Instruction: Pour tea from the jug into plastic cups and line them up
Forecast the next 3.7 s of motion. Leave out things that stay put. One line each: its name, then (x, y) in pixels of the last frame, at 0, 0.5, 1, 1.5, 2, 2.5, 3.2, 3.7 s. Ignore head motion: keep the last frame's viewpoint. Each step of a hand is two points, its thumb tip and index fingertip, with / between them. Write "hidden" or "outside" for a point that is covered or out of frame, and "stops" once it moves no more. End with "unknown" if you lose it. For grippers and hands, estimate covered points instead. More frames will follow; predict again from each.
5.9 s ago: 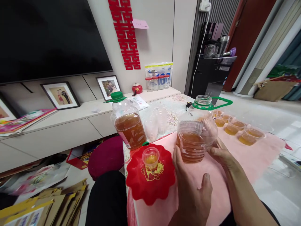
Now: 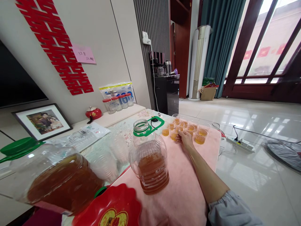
right hand: (177, 129)/(176, 130) (177, 133)/(175, 134) (168, 143)/(167, 145) (166, 144)/(166, 148) stops

